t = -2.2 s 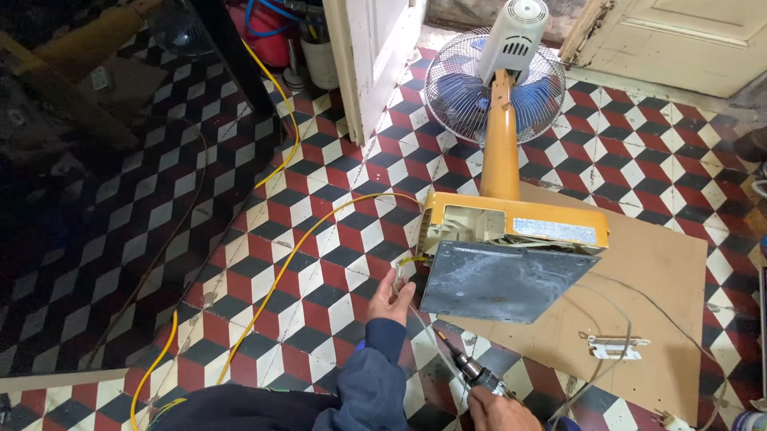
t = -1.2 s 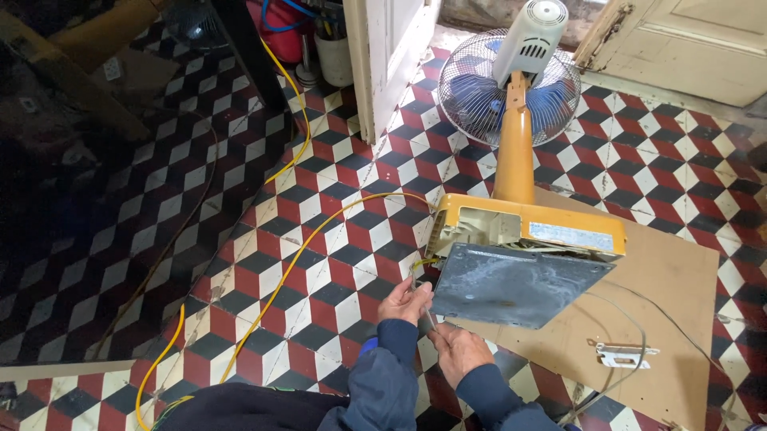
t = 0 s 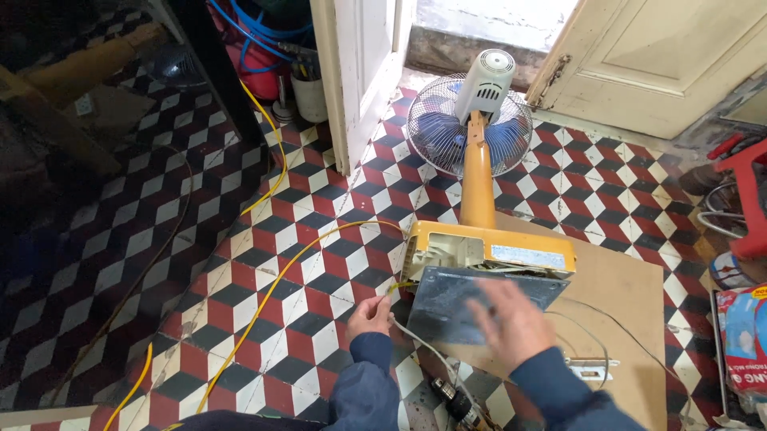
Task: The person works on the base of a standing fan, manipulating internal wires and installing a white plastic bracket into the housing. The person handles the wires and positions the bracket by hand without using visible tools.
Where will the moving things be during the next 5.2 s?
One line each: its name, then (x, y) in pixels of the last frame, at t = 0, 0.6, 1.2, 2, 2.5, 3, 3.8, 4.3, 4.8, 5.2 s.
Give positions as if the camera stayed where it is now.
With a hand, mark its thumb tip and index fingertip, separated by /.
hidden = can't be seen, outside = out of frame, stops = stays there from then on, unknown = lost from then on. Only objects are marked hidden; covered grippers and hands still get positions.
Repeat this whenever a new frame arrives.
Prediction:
grey metal base plate: (479, 305) (478, 312) (509, 337) (518, 343) (517, 345) (518, 346) (507, 336) stops
grey power cord with plug: (401, 327) (393, 328) (393, 329) (417, 310) (418, 299) (429, 297) (414, 313) (401, 318) (397, 322) (394, 324)
left hand: (387, 299)/(387, 302) (384, 311)/(387, 303) (388, 314)/(389, 307) (420, 289)/(413, 283) (431, 274)/(410, 261) (440, 276)/(417, 259) (423, 283)/(414, 264) (404, 289)/(398, 277) (401, 292)/(395, 281) (396, 292)/(390, 282)
right hand: (471, 307)/(473, 282) (487, 304)/(488, 285) (492, 339)/(502, 338) (502, 358)/(510, 337) (497, 362)/(507, 337) (497, 364)/(509, 337) (491, 367)/(502, 327) stops

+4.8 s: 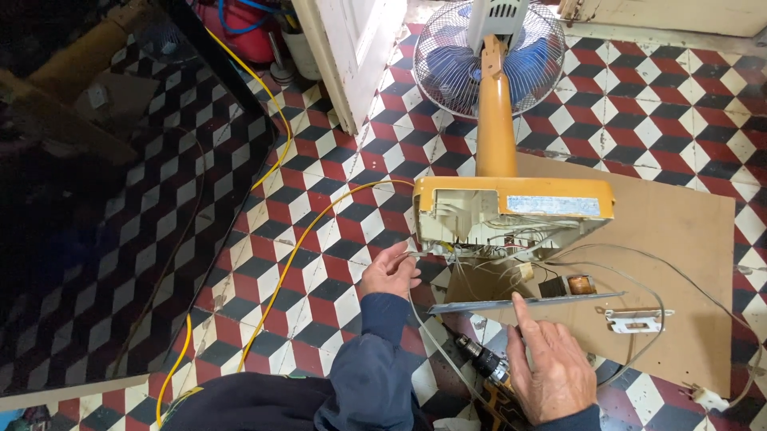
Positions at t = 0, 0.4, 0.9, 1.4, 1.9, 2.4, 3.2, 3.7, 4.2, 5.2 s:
grey metal base plate: (525, 302) (523, 303) (525, 302) (520, 302) (523, 305) (521, 313) (531, 323) (549, 321) (557, 279) (548, 269)
grey power cord with plug: (410, 290) (408, 292) (403, 301) (417, 309) (419, 304) (417, 306) (427, 287) (455, 290) (469, 282) (436, 305)
left hand: (411, 258)/(406, 246) (407, 259)/(402, 247) (409, 270)/(406, 267) (420, 269)/(420, 268) (414, 275)/(416, 272) (414, 279)/(414, 271) (424, 295)/(414, 286) (457, 301)/(446, 288) (473, 290)/(461, 283) (436, 294)/(424, 282)
right hand: (514, 333)/(519, 292) (513, 335)/(521, 293) (514, 333)/(520, 293) (517, 329)/(513, 293) (512, 328)/(511, 298) (520, 336)/(525, 331) (632, 311)/(607, 303) (680, 325)/(647, 330) (658, 228)/(632, 239) (657, 289)/(602, 298)

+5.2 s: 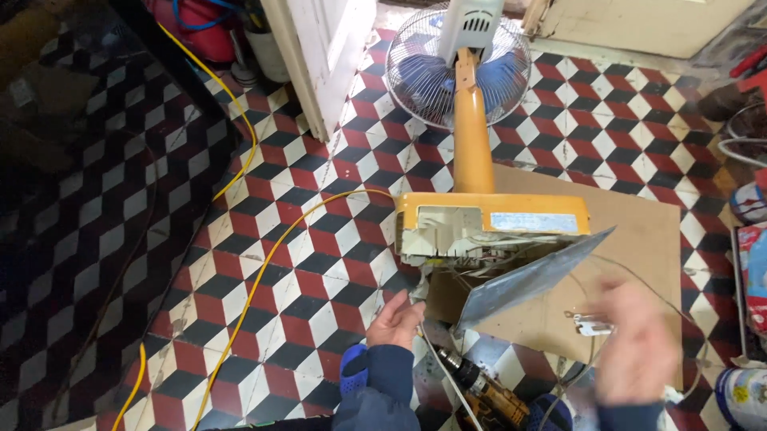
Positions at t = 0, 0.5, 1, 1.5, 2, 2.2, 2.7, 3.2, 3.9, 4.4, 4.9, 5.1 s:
grey power cord with plug: (419, 317) (424, 332) (425, 330) (421, 330) (424, 333) (420, 336) (409, 343) (408, 339) (411, 336) (395, 334) (403, 332) (403, 335)
left hand: (419, 307)/(406, 294) (428, 323)/(419, 313) (434, 323)/(423, 307) (414, 308)/(430, 307) (419, 315)/(425, 305) (415, 326)/(416, 317) (412, 365)/(402, 347) (406, 351)/(398, 338) (403, 345)/(399, 336) (401, 335)/(401, 334) (384, 329)/(399, 328) (386, 330)/(392, 323)
right hand: (634, 302)/(584, 310) (425, 354)/(411, 368) (430, 358)/(413, 359) (428, 370)/(413, 377) (441, 346)/(436, 344) (444, 324)/(431, 319) (416, 316)/(406, 320) (421, 322)/(414, 329) (427, 313)/(411, 312) (416, 330)/(400, 322) (420, 325)/(409, 317) (421, 325)/(408, 318)

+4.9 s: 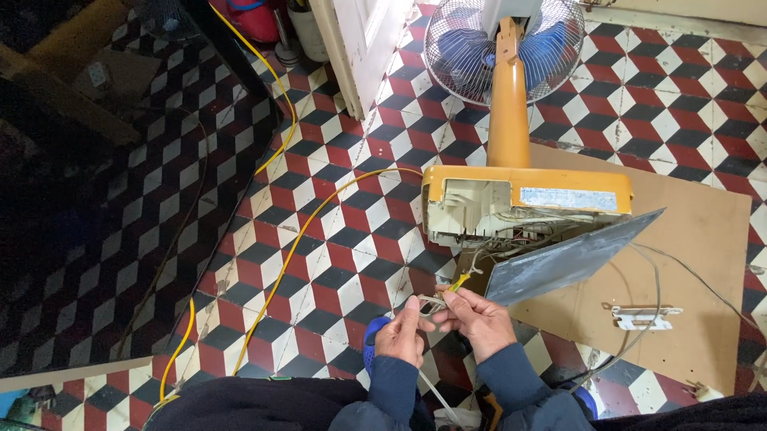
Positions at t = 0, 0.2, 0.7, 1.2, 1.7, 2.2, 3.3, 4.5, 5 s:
grey power cord with plug: (429, 305) (430, 309) (428, 302) (435, 308) (453, 318) (432, 303) (445, 309) (435, 299) (439, 298)
left hand: (410, 300)/(426, 302) (413, 302)/(420, 297) (412, 301)/(414, 286) (425, 323)/(411, 292) (441, 338)/(433, 308) (413, 319)/(399, 296) (427, 330)/(428, 317) (429, 317)/(436, 324) (439, 327)/(440, 333)
right hand: (447, 299)/(437, 292) (448, 299)/(435, 292) (434, 303)/(407, 315) (418, 311)/(414, 323) (449, 289)/(441, 296) (450, 286)/(421, 312) (446, 279)/(435, 289) (447, 294)/(418, 307) (439, 290)/(424, 299)

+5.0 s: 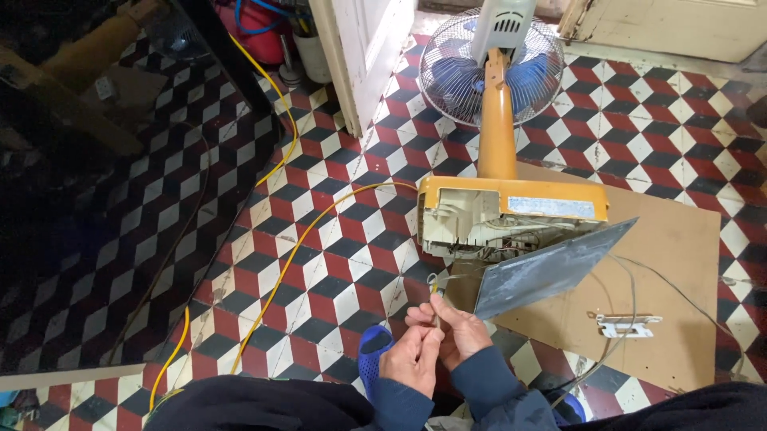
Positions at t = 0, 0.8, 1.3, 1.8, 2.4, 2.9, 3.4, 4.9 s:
grey power cord with plug: (436, 305) (443, 311) (444, 309) (445, 312) (454, 300) (456, 273) (469, 276) (486, 258)
left hand: (436, 332)/(437, 339) (436, 284)/(439, 293) (444, 283)/(451, 290) (447, 276)/(452, 283) (454, 279)/(450, 290) (454, 276)/(450, 260) (448, 258)/(443, 256) (464, 253)/(454, 256)
right hand: (436, 298)/(421, 307) (434, 319)/(432, 347) (440, 323)/(440, 334) (444, 329)/(443, 328) (454, 318)/(448, 327) (450, 283)/(446, 293) (487, 338)/(487, 317) (511, 262)/(493, 248)

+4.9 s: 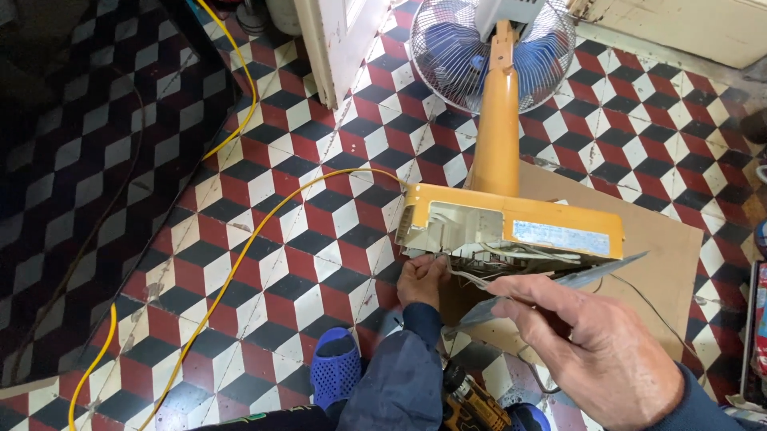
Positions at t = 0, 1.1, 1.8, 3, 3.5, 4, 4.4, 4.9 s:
grey power cord with plug: (473, 279) (471, 222) (474, 209) (457, 214) (454, 214) (461, 211) (467, 209) (470, 206)
left hand: (444, 259)/(432, 261) (437, 255)/(428, 254) (437, 256)/(430, 255) (425, 251)/(423, 247) (435, 252)/(420, 250) (432, 248)/(425, 248) (444, 253)/(430, 250) (442, 246)/(429, 253)
right hand: (515, 313)/(492, 288) (538, 228)/(527, 207) (521, 189)/(519, 195) (514, 201)/(507, 199) (516, 198)/(513, 199) (521, 194)/(520, 198) (527, 185)/(526, 190) (522, 184)/(526, 194)

